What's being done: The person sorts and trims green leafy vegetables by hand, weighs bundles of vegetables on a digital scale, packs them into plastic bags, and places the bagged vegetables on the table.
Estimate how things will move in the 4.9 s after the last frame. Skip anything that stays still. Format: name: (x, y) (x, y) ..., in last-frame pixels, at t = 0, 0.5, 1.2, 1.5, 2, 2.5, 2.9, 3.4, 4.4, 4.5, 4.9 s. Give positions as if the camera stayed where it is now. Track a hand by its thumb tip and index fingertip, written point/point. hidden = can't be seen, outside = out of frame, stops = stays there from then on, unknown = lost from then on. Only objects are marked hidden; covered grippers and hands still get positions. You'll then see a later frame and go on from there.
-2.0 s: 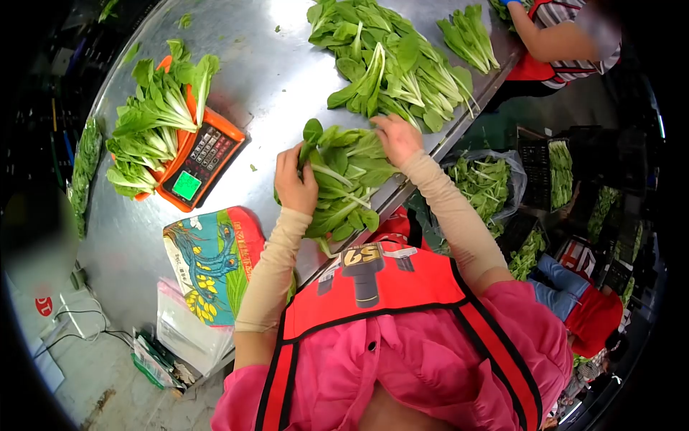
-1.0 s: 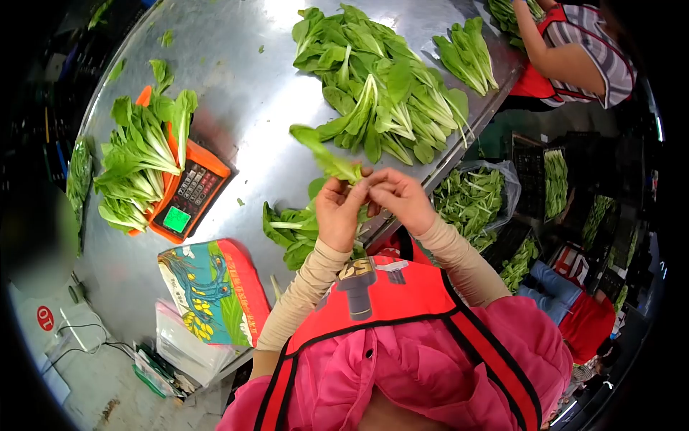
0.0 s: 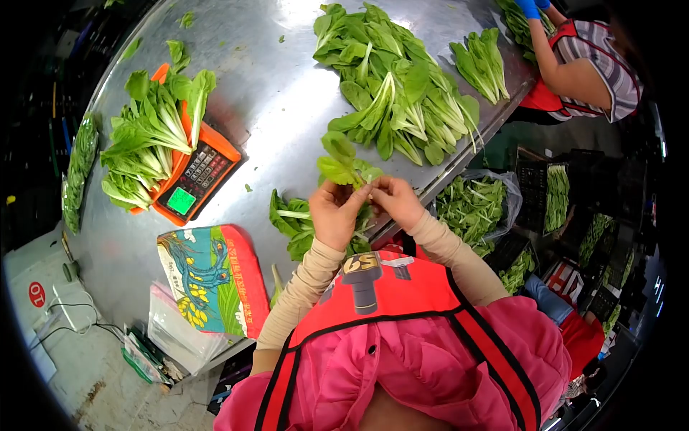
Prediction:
small bunch of bok choy: (344, 165) (327, 171) (285, 164) (317, 172) (307, 182) (297, 182) (290, 180) (304, 180) (306, 201) (308, 196) (281, 201)
left hand: (363, 188)/(357, 178) (341, 187)/(336, 180) (304, 171)/(302, 153) (334, 179)/(339, 162) (337, 200)/(334, 185) (328, 197)/(326, 179) (318, 186)/(321, 171) (341, 191)/(334, 170) (340, 213)/(336, 191) (340, 217)/(336, 194) (327, 215)/(322, 193)
right hand: (370, 191)/(369, 190) (378, 153)/(366, 156) (399, 86)/(393, 74) (418, 120)/(421, 110) (362, 219)/(364, 205) (378, 153)/(379, 146) (403, 102)/(402, 99) (366, 199)/(365, 192) (376, 213)/(382, 195) (360, 225)/(364, 207) (347, 242)/(344, 228)

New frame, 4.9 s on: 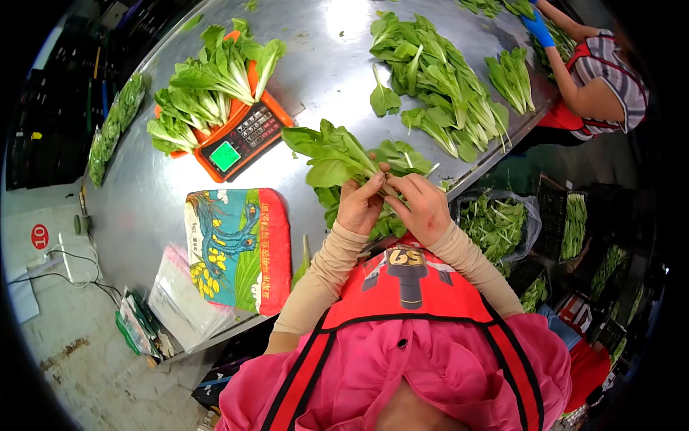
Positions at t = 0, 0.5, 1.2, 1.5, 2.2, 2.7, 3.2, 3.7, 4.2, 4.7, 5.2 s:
small bunch of bok choy: (336, 154) (345, 144) (335, 140) (351, 132) (312, 149) (313, 160) (272, 167) (209, 170) (111, 143) (157, 119) (162, 125)
single bok choy leaf: hidden hidden hidden hidden hidden hidden (307, 130) (280, 110) (344, 128) stops
left hand: (377, 174)/(372, 156) (381, 164)/(379, 150) (358, 153)/(361, 138) (377, 151)/(375, 136) (359, 164)/(352, 151) (337, 163)/(342, 154) (310, 173)/(300, 157) (242, 171)/(236, 161) (144, 134)/(142, 128) (182, 113)/(178, 135) (179, 127)/(161, 148)
right hand: (393, 200)/(393, 183) (396, 184)/(396, 167) (470, 128)/(473, 126) (462, 118)/(470, 119) (381, 175)/(377, 159) (406, 175)/(408, 161) (326, 192)/(317, 164) (280, 163)/(276, 139) (374, 156)/(367, 130) (348, 153)/(338, 134) (355, 169)/(343, 153)

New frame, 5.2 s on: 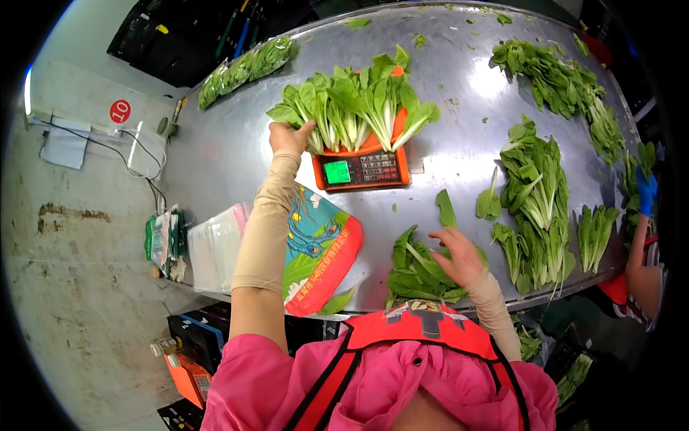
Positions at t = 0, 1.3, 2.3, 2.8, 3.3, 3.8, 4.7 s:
large bunch of bok choy: (350, 108) (346, 109) (338, 105) (265, 224) (296, 250) (280, 245) (290, 242)
colorful printed wrapping sheet: (312, 250) (312, 250) (312, 250) (312, 250) (312, 250) (289, 247) (302, 262)
left hand: (312, 124)/(286, 129) (306, 127)/(307, 132) (322, 114)/(315, 105) (275, 243)/(269, 232) (300, 272)/(289, 268) (283, 282)/(262, 259) (289, 281)/(285, 258)
right hand: (436, 255)/(436, 237) (385, 131)/(414, 110) (340, 113)/(350, 106) (284, 230)/(276, 206) (312, 262)/(311, 238) (288, 271)/(298, 258) (284, 283)/(269, 279)

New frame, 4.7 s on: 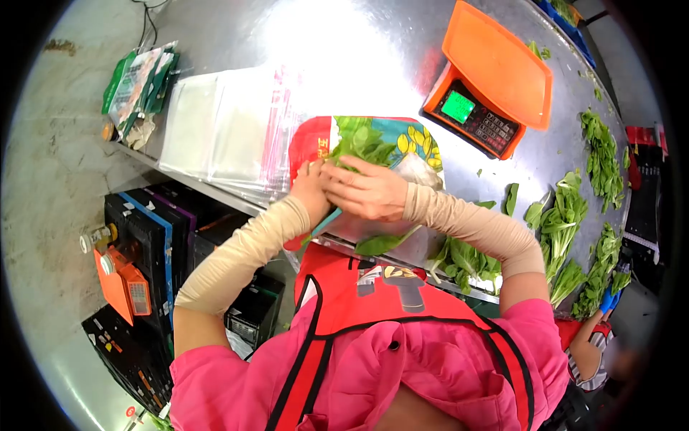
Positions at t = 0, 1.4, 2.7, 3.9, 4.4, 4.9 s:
colorful printed wrapping sheet: (366, 181) (352, 179) (360, 181) (371, 203) (412, 191) (432, 217)
clear plastic bag: hidden hidden (250, 118) (250, 133) (335, 161) (381, 188)
left hand: (329, 197)/(337, 164) (339, 193)/(353, 166) (256, 136)/(250, 129) (313, 149)/(311, 150) (366, 164)/(364, 163) (419, 189)/(418, 187)
right hand: (357, 207)/(337, 195) (360, 171)/(362, 153) (366, 212)/(354, 165) (402, 237)/(394, 192) (410, 224)/(412, 185) (429, 247)/(443, 211)

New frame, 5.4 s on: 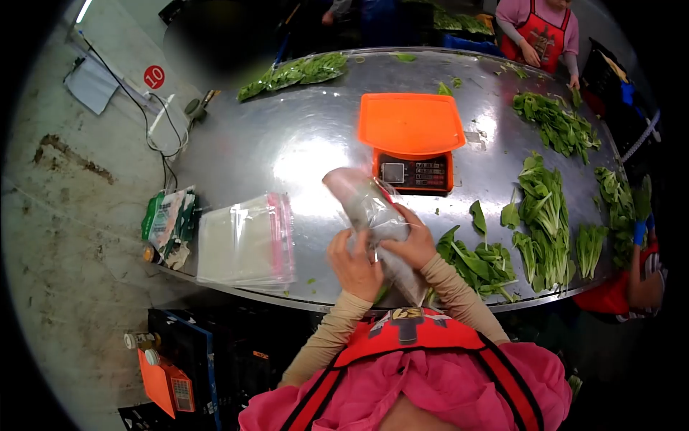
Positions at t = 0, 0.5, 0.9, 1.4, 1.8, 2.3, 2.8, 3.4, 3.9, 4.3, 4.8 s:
large bunch of bok choy: hidden hidden hidden (323, 208) (269, 114) (361, 261) (360, 262) (360, 278) (350, 288) stops
colorful printed wrapping sheet: (377, 232) (354, 232) (329, 177) (336, 89) (366, 238) (363, 257) stops
clear plastic bag: (368, 221) (348, 231) (319, 206) (321, 204) (269, 118) (362, 268) (360, 271) (362, 291) (352, 299) stops
left hand: (368, 249)/(364, 228) (388, 281)/(388, 279) (292, 186)/(302, 189) (295, 178)/(302, 178) (265, 130)/(270, 130) (360, 317)/(362, 314) (328, 309)/(317, 296) (323, 334)/(329, 333) (322, 340)/(328, 341) (318, 335)/(323, 336) (326, 342)/(330, 343)
right hand: (385, 241)/(394, 212) (358, 220)/(360, 198) (330, 160)/(336, 151) (419, 72)/(402, 43) (377, 285)/(369, 283) (404, 286)/(394, 272) (403, 298)/(408, 274) (422, 322)/(420, 322) (331, 353)/(334, 350) (335, 363)/(337, 361) (336, 356)/(337, 354)

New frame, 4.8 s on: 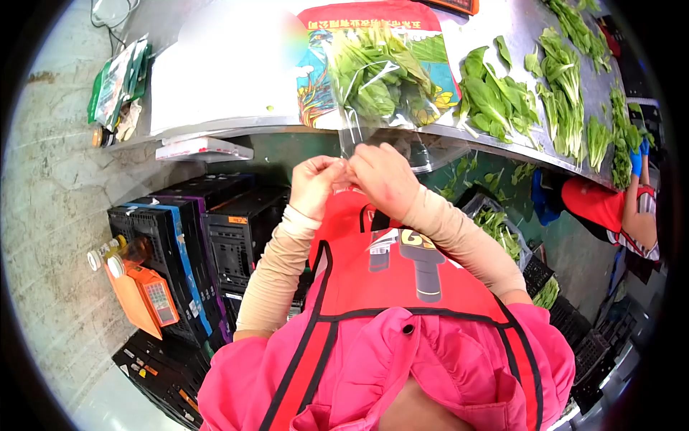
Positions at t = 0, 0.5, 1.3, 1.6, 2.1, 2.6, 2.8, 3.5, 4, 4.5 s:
large bunch of bok choy: (377, 75) (379, 76) (363, 96) (360, 96) (364, 45) (363, 63) (355, 58) outside outside outside
clear plastic bag: (379, 92) (383, 93) (363, 98) (360, 98) (364, 45) (363, 63) (355, 58) outside outside outside
left hand: (339, 161)/(344, 163) (336, 149)/(347, 129) (321, 103)/(322, 121) (321, 103)/(314, 110) (389, 62)/(396, 49) (345, 72)/(349, 69) (343, 64)/(343, 60) (221, 8)/(239, 0) outside (351, 20)/(355, 7)
right hand: (359, 181)/(361, 176) (463, 158)/(465, 134) (414, 97)/(415, 106) (409, 96)/(415, 89) (422, 1)/(417, 11) (406, 20)/(405, 11) (392, 30)/(390, 20) (377, 37)/(374, 28) (379, 40)/(375, 32) (371, 39)/(370, 30)

